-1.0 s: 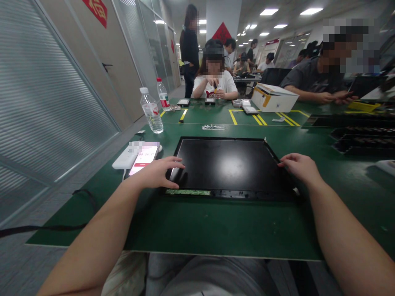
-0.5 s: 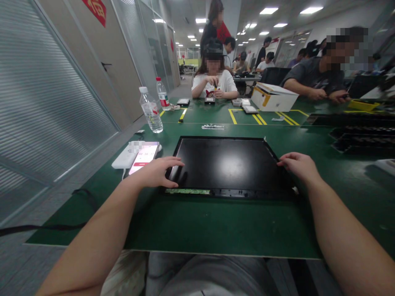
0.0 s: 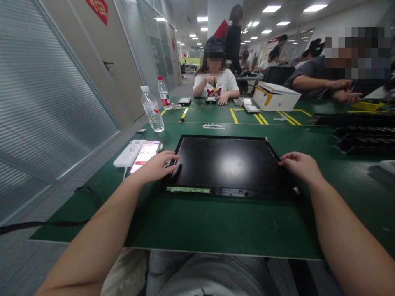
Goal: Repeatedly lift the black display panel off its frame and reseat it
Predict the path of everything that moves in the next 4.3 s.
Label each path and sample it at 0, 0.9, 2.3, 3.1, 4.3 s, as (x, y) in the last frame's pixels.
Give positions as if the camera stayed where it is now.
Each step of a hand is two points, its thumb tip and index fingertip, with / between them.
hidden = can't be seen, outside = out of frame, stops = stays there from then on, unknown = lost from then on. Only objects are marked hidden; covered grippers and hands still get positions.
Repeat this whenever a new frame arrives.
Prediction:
left hand: (180, 166)/(179, 160) (174, 164)/(178, 159) stops

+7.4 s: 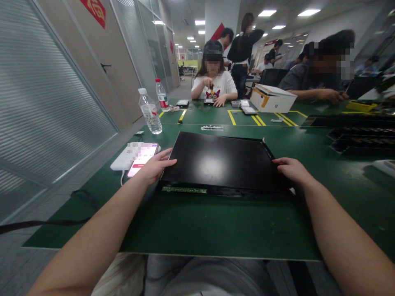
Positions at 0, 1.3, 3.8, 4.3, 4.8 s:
black display panel: (222, 160) (227, 148) hidden hidden (307, 149)
left hand: (178, 163)/(176, 149) (172, 153)/(171, 136) (184, 172)/(182, 161) stops
right hand: (279, 170)/(271, 164) (286, 149)/(283, 146) unknown

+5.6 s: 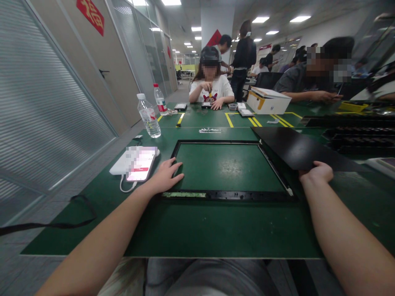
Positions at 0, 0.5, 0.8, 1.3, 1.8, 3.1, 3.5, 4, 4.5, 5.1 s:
black display panel: (302, 149) (302, 149) (302, 150) (303, 149) (303, 143) (230, 157) (212, 155) (218, 157) (220, 159) (221, 161)
left hand: (183, 175)/(182, 164) (183, 175)/(182, 165) (183, 174)/(181, 165) (182, 173)/(181, 165) (181, 171)/(180, 164) (169, 156)/(174, 149) (159, 151)/(164, 144) (167, 155)/(168, 152) (171, 157)/(171, 154) (174, 160)/(174, 154)
right hand: (310, 163)/(318, 162) (310, 163)/(318, 162) (310, 163)/(319, 162) (310, 160)/(318, 159) (313, 155)/(321, 153) unknown

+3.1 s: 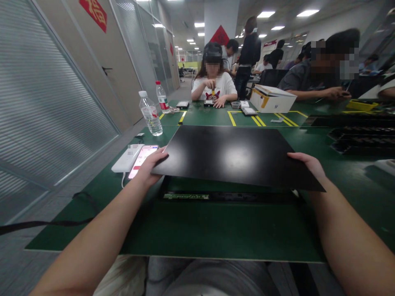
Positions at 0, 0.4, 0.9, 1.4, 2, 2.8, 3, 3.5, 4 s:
black display panel: (232, 156) (214, 153) (220, 156) (221, 158) (223, 160) stops
left hand: (170, 155)/(175, 147) (160, 149)/(165, 142) (169, 153)/(169, 150) (172, 155)/(173, 152) (175, 158)/(176, 152) (175, 159)/(176, 153) (176, 159)/(177, 154) (178, 161)/(178, 156) (179, 162)/(178, 156)

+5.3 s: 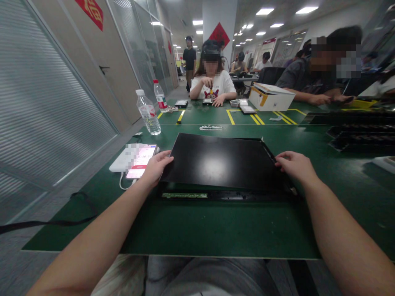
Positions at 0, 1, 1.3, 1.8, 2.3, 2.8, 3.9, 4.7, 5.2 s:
left hand: (175, 159)/(174, 153) (173, 160)/(173, 154) (173, 163)/(174, 159) (174, 164)/(175, 161) (174, 166)/(175, 163) (175, 167)/(175, 163) (176, 191)/(186, 174) (177, 189)/(186, 179) (176, 187)/(183, 182)

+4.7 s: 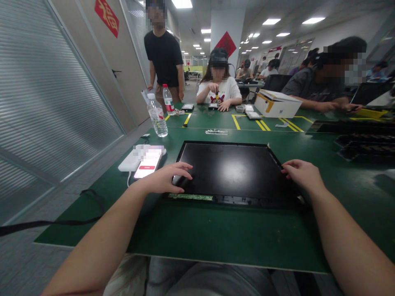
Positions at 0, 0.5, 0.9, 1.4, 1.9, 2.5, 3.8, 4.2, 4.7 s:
left hand: (182, 191)/(191, 182) (182, 189)/(189, 184) (186, 177)/(187, 169) (175, 168)/(180, 162) (175, 169)/(182, 163) (175, 169)/(178, 163) (178, 162)/(179, 154) (182, 163)/(176, 152) (187, 168)/(185, 158)

